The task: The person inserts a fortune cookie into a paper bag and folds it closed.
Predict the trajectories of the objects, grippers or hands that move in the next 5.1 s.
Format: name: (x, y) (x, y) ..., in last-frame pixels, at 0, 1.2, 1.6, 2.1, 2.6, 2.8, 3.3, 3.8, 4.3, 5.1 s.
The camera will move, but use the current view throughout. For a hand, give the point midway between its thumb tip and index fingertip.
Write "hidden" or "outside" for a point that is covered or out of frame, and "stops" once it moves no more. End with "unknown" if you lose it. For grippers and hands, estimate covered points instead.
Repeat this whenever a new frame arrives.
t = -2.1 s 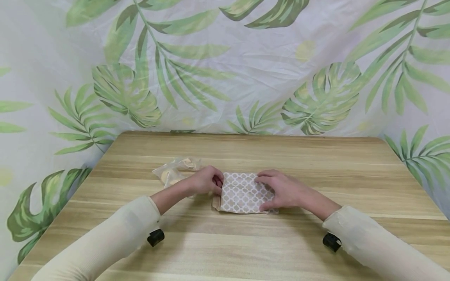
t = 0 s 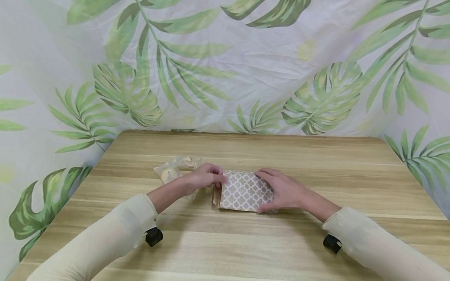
left hand: (216, 180) (213, 188) (211, 186) (215, 185) (217, 182) (217, 181) (218, 181) (218, 182) (210, 174) (179, 159)

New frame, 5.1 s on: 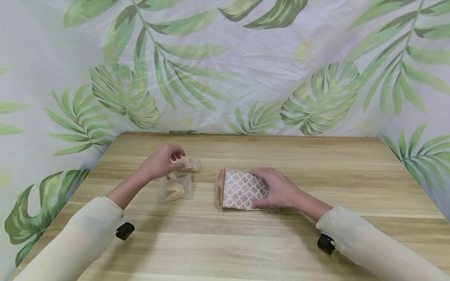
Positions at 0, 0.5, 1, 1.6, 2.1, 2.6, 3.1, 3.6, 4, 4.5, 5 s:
wrapped fortune cookie: (172, 174) (172, 174) (172, 174) (170, 172) (167, 172) (165, 172) (164, 166) (161, 159) (170, 160) (185, 165) (200, 169)
left hand: (177, 160) (175, 160) (170, 167) (163, 168) (161, 173) (160, 172) (158, 167) (157, 159) (167, 161) (181, 164) (191, 169)

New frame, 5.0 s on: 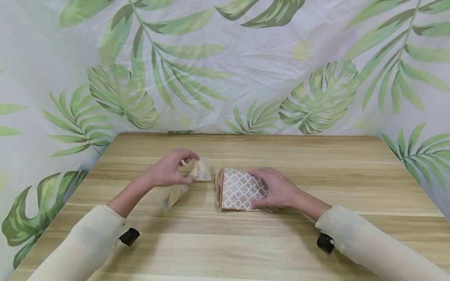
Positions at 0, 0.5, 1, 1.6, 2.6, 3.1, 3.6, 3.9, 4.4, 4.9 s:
wrapped fortune cookie: (198, 169) (204, 175) (210, 176) (211, 180) (215, 183) (216, 184) (219, 185) stops
left hand: (190, 169) (196, 174) (201, 175) (203, 180) (206, 183) (210, 185) (214, 187) (214, 188) (209, 185) (214, 187)

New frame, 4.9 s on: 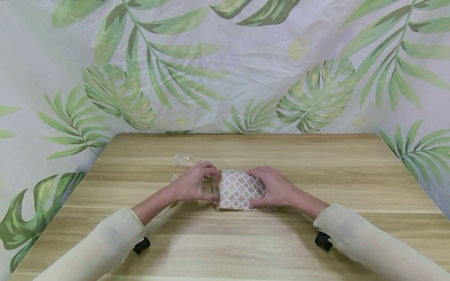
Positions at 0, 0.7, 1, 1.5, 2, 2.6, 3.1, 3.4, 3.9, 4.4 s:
left hand: (212, 187) (210, 187) (210, 186) (213, 187) (214, 186) (204, 178) (198, 173) (192, 168) (183, 162) (176, 170)

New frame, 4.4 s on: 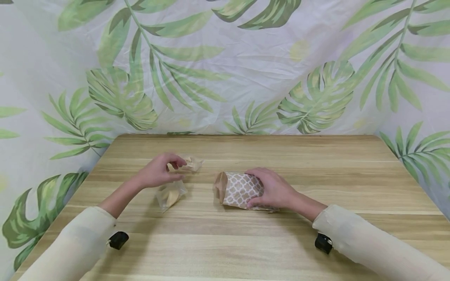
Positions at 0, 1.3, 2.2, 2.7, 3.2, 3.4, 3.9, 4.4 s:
wrapped fortune cookie: (172, 196) (180, 185) (180, 183) (181, 183) (184, 180) (185, 180) (189, 180) (193, 180)
left hand: (178, 171) (166, 171) (174, 179) (174, 180) (175, 178) (176, 177) (179, 177) (184, 177)

